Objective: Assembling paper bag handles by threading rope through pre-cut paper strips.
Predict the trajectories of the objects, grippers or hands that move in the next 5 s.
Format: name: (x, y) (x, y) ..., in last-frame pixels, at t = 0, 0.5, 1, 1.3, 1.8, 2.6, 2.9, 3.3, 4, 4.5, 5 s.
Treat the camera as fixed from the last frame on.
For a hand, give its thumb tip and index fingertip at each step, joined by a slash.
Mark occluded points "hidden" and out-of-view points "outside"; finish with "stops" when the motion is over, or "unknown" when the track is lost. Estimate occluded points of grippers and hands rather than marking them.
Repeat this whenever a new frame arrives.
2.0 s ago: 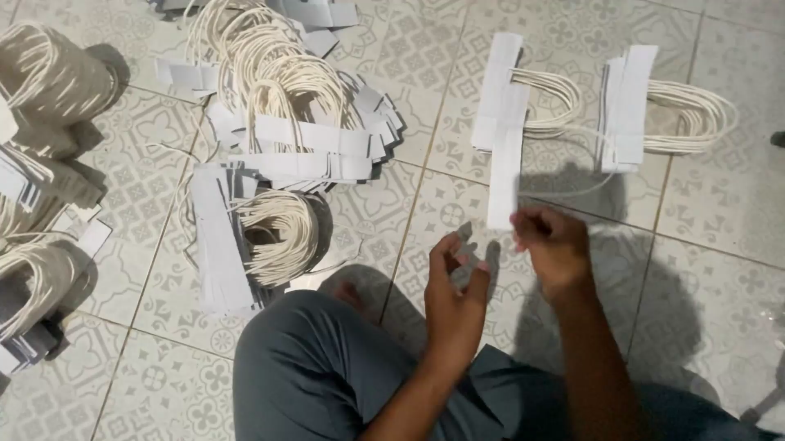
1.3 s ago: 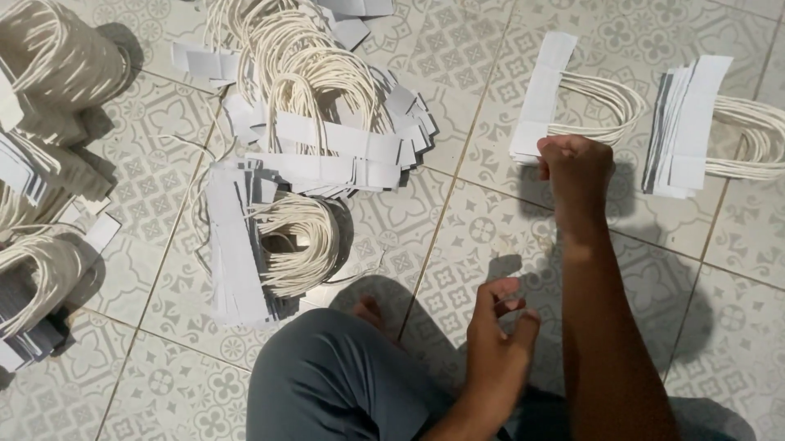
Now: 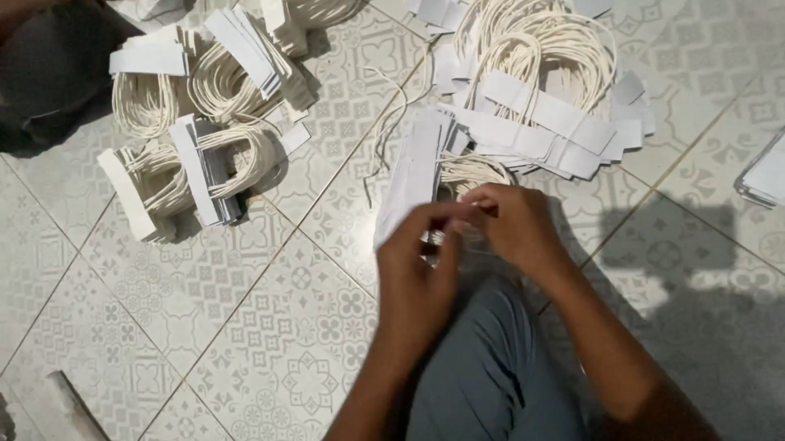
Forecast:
white paper strip with rope handle: (417, 181) (429, 174) (426, 183) (426, 187) (429, 180) (480, 142) (624, 221) (768, 392) outside outside outside
left hand: (459, 223)/(470, 208) (418, 224)/(416, 203) (406, 227)/(411, 200) (407, 226)/(413, 205) (407, 228)/(412, 204) (409, 224)/(412, 211) (434, 226)/(433, 203) (705, 348)/(673, 275) (734, 357)/(707, 379) (740, 372)/(703, 396) (734, 374)/(694, 391)
right hand: (462, 213)/(460, 203) (433, 204)/(445, 201) (439, 199)/(442, 191) (444, 204)/(450, 190) (445, 202)/(447, 197) (483, 148)/(478, 145) (611, 240)/(616, 221) (709, 382)/(725, 352) outside outside/(782, 424) outside/(770, 426)

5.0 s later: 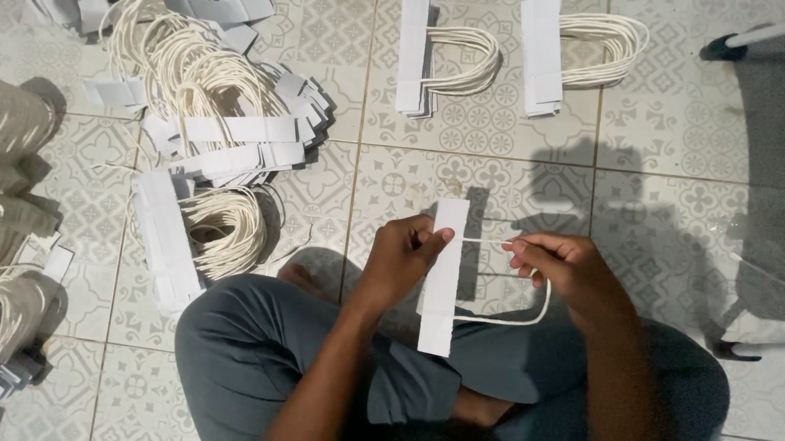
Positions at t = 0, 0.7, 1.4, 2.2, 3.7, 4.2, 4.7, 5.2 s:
left hand: (444, 232)/(428, 259) (425, 227)/(418, 258) (436, 240)/(431, 268) (439, 243)/(425, 275) (426, 232)/(432, 250) (440, 243)/(438, 251) (437, 244)/(432, 265) (441, 241)/(442, 249)
right hand: (520, 245)/(511, 249) (519, 222)/(510, 228) (503, 243)/(498, 235) (478, 246)/(478, 241) (512, 234)/(511, 226) (530, 211)/(535, 205) (523, 218)/(526, 216) (534, 205)/(536, 203)

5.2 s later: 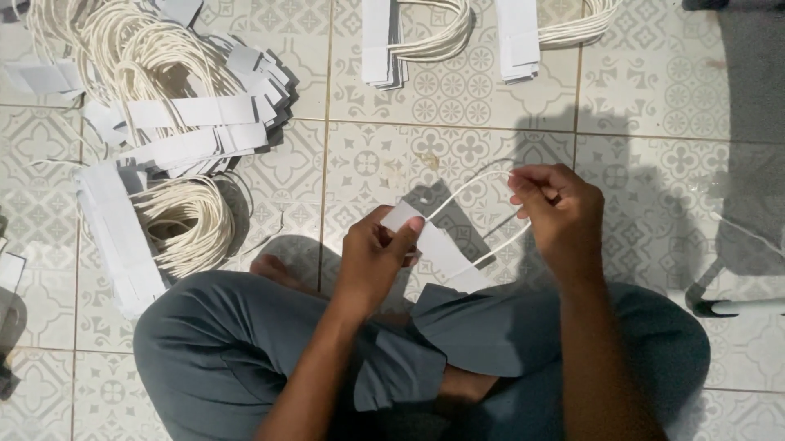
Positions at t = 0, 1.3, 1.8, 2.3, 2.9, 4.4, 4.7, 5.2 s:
white paper strip with rope handle: (434, 249) (428, 253) (423, 237) (418, 234) (422, 225) stops
left hand: (418, 220)/(420, 228) (415, 222)/(410, 240) (421, 219)/(417, 217) (410, 220)/(404, 205) (427, 219)/(413, 200) (448, 230)/(432, 225) (448, 233)/(433, 229) (441, 231)/(426, 227)
right hand: (514, 177)/(516, 175) (525, 190)/(513, 190) (525, 192)/(522, 191) (515, 216)/(520, 202) (494, 218)/(502, 201) (486, 221)/(513, 215) (464, 236)/(486, 214) (458, 243)/(489, 232)

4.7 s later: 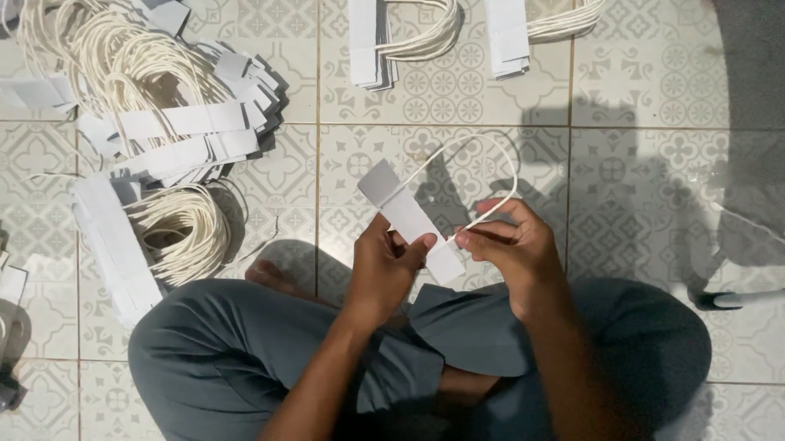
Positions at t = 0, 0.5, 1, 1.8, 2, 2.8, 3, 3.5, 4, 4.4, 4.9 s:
left hand: (437, 235)/(422, 231) (430, 233)/(416, 230) (432, 232)/(415, 228) (433, 237)/(417, 230) (429, 237)/(416, 232) (430, 241)/(418, 230) (429, 241)/(419, 230) (426, 240)/(419, 228) stops
right hand: (454, 237)/(476, 213) (449, 243)/(480, 231) (442, 240)/(474, 230) (468, 226)/(474, 215) (474, 227)/(478, 209) (485, 217)/(487, 208) (489, 221)/(489, 209) (497, 219)/(500, 212) (503, 217)/(506, 214) (511, 211)/(518, 200) (507, 216)/(508, 204)

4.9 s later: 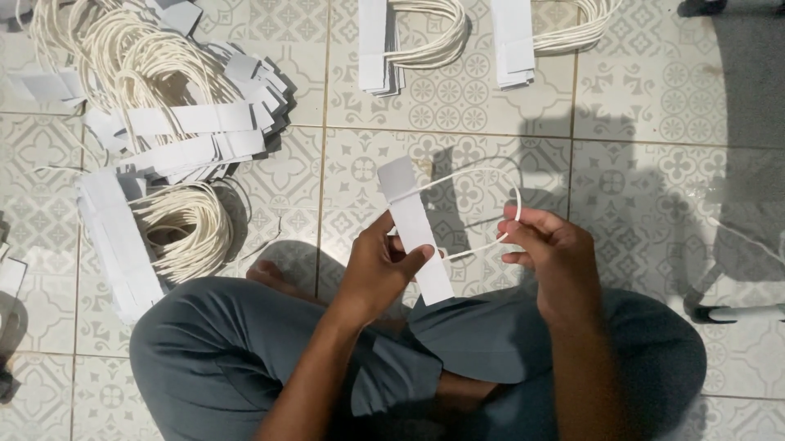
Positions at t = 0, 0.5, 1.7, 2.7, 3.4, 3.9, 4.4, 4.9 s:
white paper strip with rope handle: (416, 230) (419, 231) (422, 236) (425, 253) (423, 261) (425, 268) (429, 271) (429, 275)
left hand: (430, 249)/(424, 231) (430, 249)/(426, 231) (429, 254)/(427, 230) (427, 236)/(432, 232) (425, 242)/(428, 248) (430, 246)/(430, 254) (435, 249)/(434, 259) (435, 250)/(434, 260)
right hand: (512, 223)/(513, 211) (511, 221)/(514, 217) (515, 224)/(525, 215) (510, 222)/(521, 213) (513, 217)/(510, 223) (509, 224)/(503, 237) (500, 229)/(493, 245) (486, 244)/(484, 235)

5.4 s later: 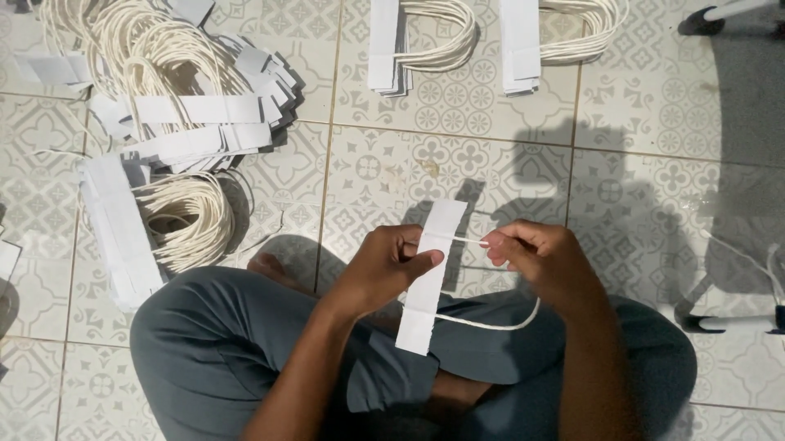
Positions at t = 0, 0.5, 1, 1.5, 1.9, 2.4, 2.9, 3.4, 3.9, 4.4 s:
white paper strip with rope handle: (429, 276) (424, 269) (426, 274) (420, 259) (419, 260) (417, 257) (423, 266) (432, 271) (421, 256) (420, 255)
left hand: (437, 252)/(429, 267) (433, 237)/(428, 264) (434, 239)/(429, 268) (424, 226)/(420, 260) (421, 225)/(420, 256) (420, 223)/(419, 255) (430, 234)/(426, 262) (435, 238)/(433, 267) (418, 221)/(421, 253) (419, 221)/(418, 252)
right hand: (495, 239)/(490, 245) (493, 246)/(489, 256) (477, 249)/(473, 245) (514, 222)/(498, 245) (512, 237)/(509, 232) (510, 239)/(509, 235) (486, 243)/(480, 246) (476, 247)/(471, 240) (509, 228)/(504, 223) (516, 230)/(510, 222)

